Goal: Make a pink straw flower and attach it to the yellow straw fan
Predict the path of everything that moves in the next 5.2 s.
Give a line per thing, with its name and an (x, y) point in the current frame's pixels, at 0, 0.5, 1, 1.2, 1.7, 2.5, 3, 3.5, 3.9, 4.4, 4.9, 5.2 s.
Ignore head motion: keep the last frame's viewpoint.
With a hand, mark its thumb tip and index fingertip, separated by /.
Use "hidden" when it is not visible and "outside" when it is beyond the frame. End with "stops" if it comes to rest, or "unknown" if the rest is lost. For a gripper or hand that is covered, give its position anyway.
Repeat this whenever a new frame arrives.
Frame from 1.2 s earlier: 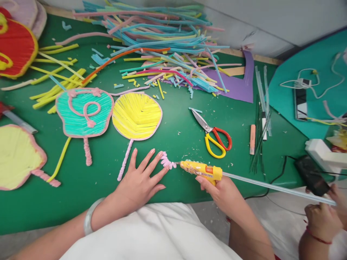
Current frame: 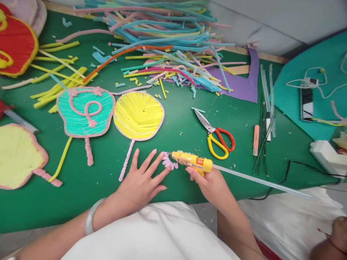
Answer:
yellow hot glue gun: (195, 162) (198, 167) (197, 166) (197, 166) (198, 165) (199, 169) (202, 172) (269, 143) (253, 131) stops
right hand: (187, 167)/(186, 175) (190, 172)/(191, 182) (189, 171)/(190, 182) (190, 171)/(191, 182) (189, 171)/(190, 180) (190, 174)/(189, 181) (194, 177)/(194, 185) (270, 143)/(247, 149) (260, 132)/(253, 140) (179, 170)/(182, 165) (176, 169)/(179, 164) (178, 169)/(177, 162)

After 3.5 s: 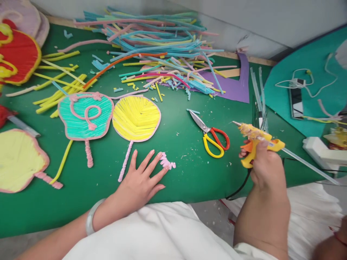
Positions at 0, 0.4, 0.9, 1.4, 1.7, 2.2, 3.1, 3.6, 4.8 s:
yellow hot glue gun: (259, 140) (245, 129) stops
left hand: (165, 186)/(169, 168) (166, 186)/(170, 168) (165, 185)/(169, 165) (165, 185)/(168, 165) (165, 185)/(168, 164) (164, 186)/(168, 164) (159, 184)/(171, 164) (159, 184)/(171, 164) (163, 176)/(169, 162)
right hand: (260, 140)/(241, 147) (252, 130)/(247, 139) (176, 169)/(179, 164) (174, 169)/(176, 164) (176, 168)/(174, 162) (177, 168)/(172, 160) (179, 165)/(170, 159) stops

